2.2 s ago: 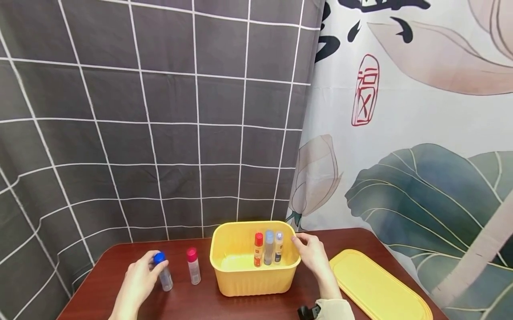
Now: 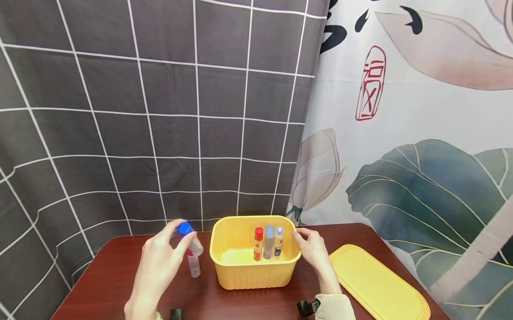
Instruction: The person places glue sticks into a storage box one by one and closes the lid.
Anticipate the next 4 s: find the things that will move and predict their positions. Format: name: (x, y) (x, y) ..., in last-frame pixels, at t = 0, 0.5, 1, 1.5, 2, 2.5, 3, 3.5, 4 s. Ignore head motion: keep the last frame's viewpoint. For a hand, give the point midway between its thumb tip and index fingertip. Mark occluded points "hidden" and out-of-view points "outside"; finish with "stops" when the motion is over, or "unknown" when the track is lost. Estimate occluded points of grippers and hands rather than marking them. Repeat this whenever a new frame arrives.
clear glue stick with dark blue cap: (191, 239) (209, 233) (229, 237) (239, 240) (240, 243) (246, 243) stops
left hand: (192, 231) (212, 224) (235, 226) (247, 231) (251, 234) (254, 235) stops

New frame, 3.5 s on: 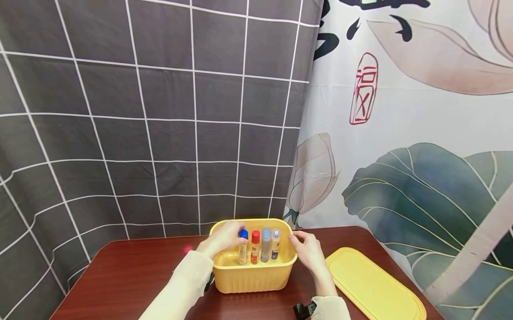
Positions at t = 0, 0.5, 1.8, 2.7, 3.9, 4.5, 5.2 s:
clear glue stick with pink cap: (188, 250) (188, 250) (188, 250) (189, 264) (190, 262) (193, 251) (208, 228)
left hand: (250, 241) (250, 240) (208, 241) (194, 249) (193, 249) (195, 241) (213, 219)

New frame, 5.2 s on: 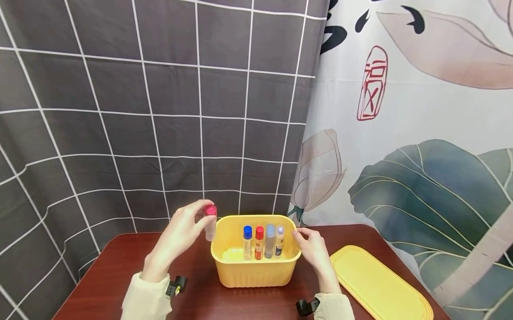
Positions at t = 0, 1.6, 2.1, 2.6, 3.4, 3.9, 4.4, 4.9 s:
clear glue stick with pink cap: (211, 223) (234, 242) stops
left hand: (217, 214) (240, 234) (242, 237) (243, 236) (242, 228) (230, 226) (219, 231) (218, 235)

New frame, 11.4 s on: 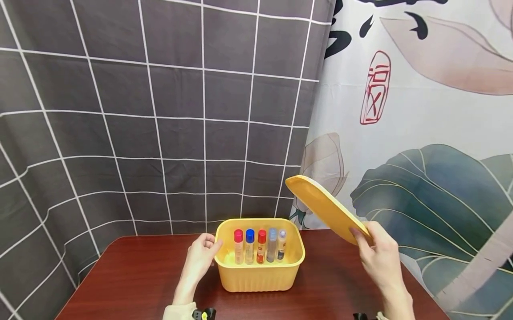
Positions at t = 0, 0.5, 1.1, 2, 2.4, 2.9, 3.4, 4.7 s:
yellow plastic box lid: (330, 211) (299, 210) (272, 217) (257, 228) (251, 231) (251, 232) (257, 233) (259, 236)
left hand: (222, 244) (222, 244) (222, 241) (213, 222) (214, 224) (213, 223) (219, 222) (221, 227)
right hand: (358, 233) (328, 229) (297, 236) (279, 247) (274, 250) (291, 240) (312, 225) (305, 224)

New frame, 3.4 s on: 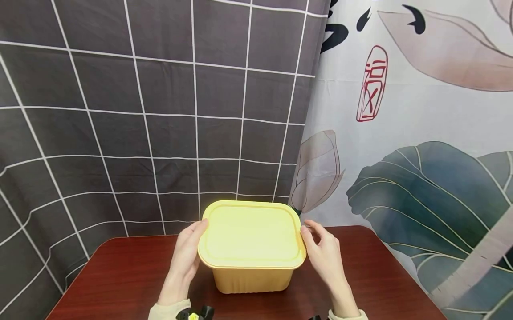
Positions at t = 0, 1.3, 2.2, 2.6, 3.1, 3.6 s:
left hand: (212, 223) (214, 228) (215, 234) stops
right hand: (308, 225) (301, 224) (298, 231) stops

